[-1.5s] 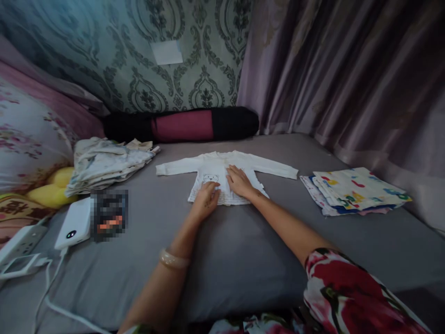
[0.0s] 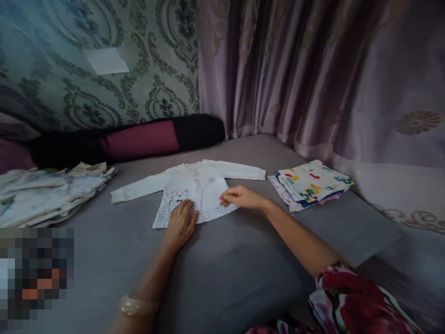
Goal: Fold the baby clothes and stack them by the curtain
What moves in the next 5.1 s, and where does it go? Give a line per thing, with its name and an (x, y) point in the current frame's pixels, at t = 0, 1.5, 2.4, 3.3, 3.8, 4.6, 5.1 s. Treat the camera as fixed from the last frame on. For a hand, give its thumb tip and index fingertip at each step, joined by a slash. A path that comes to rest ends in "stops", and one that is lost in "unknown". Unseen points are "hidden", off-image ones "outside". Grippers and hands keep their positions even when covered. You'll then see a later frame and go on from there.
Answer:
left hand: (196, 212)/(195, 203) (196, 212)/(195, 202) (196, 206)/(196, 200) (224, 174)/(219, 165) (226, 176)/(219, 163) (198, 165)/(194, 164) (183, 172)/(182, 171)
right hand: (222, 197)/(218, 201) (259, 175)/(261, 173) (238, 155)/(235, 155) (242, 149)/(243, 149) (238, 147)/(238, 146) (219, 153)/(221, 153) (197, 166)/(199, 164)

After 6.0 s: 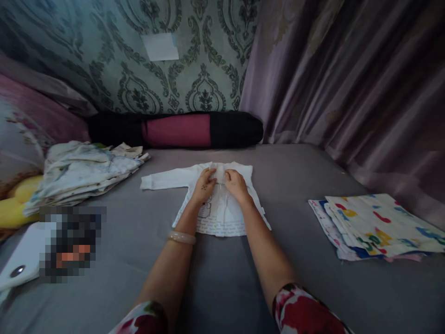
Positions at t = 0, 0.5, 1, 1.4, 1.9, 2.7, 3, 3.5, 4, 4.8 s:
left hand: (215, 180)/(218, 171) (212, 179)/(214, 171) (212, 180)/(214, 173) (212, 180)/(215, 172) (211, 181)/(214, 176) (211, 181)/(213, 175) (212, 185)/(215, 178) stops
right hand: (227, 174)/(222, 172) (224, 177)/(227, 172) (242, 179)/(248, 172) (230, 175)/(235, 167) (221, 177)/(225, 169) (238, 173)/(245, 167) (237, 173)/(244, 167) (233, 171)/(235, 163) (233, 173)/(233, 165) (227, 170)/(232, 163)

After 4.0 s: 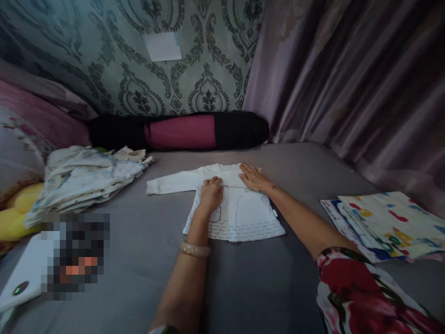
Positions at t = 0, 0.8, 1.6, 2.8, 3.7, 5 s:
left hand: (220, 188)/(222, 180) (218, 186)/(221, 182) (209, 184)/(213, 178) (161, 184)/(157, 186) (166, 166)/(166, 166) (209, 180)/(212, 172)
right hand: (240, 175)/(240, 166) (234, 172)/(238, 165) (216, 176)/(214, 168) (209, 174)/(212, 166) (190, 181)/(199, 172) (235, 171)/(234, 170)

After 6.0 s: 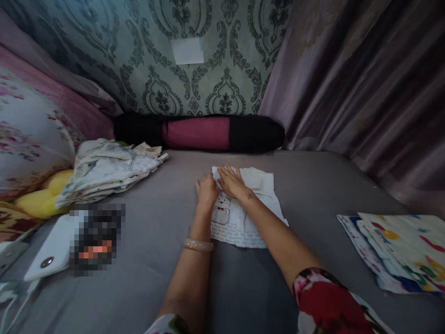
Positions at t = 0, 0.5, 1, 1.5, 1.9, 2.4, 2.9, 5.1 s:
left hand: (213, 182)/(215, 176) (214, 181)/(213, 176) (220, 182)/(222, 173) (221, 182)/(223, 174) (223, 185)/(226, 176) (222, 186)/(226, 177) (223, 187)/(228, 181) unknown
right hand: (219, 179)/(217, 169) (213, 184)/(211, 172) (221, 185)/(218, 173) (223, 180)/(222, 171) (228, 180)/(226, 173) (232, 178)/(231, 169) (235, 179)/(234, 172) (277, 206)/(278, 200)

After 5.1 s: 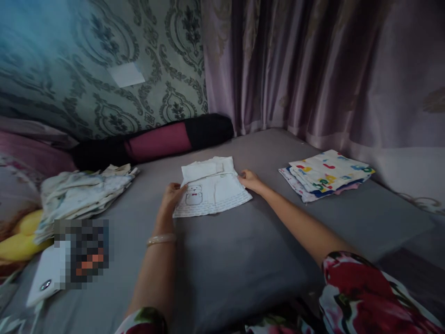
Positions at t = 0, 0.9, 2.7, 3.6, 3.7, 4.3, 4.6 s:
white long-sleeved baby shirt: (210, 186) (211, 187) (209, 171) (208, 169) stops
right hand: (237, 178)/(239, 174) (246, 189)/(240, 187) unknown

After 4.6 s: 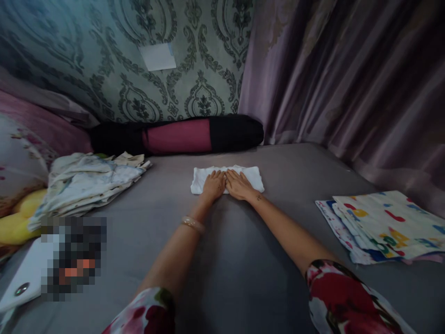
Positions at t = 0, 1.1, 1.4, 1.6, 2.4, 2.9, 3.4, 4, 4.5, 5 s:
left hand: (225, 179)/(225, 173) (207, 179)/(202, 172) (202, 181)/(199, 173) (203, 177)/(200, 172) (216, 177)/(210, 171) (224, 179)/(222, 173) (221, 179)/(220, 173) (201, 187)/(199, 181) (192, 185)/(191, 182) (189, 185)/(190, 183)
right hand: (227, 182)/(225, 173) (248, 178)/(251, 169) (252, 179)/(255, 171) (252, 176)/(254, 170) (238, 175)/(242, 169) (231, 178)/(233, 170) (224, 179)/(224, 171) (216, 179)/(217, 171) (212, 178)/(214, 170) (208, 180)/(210, 172)

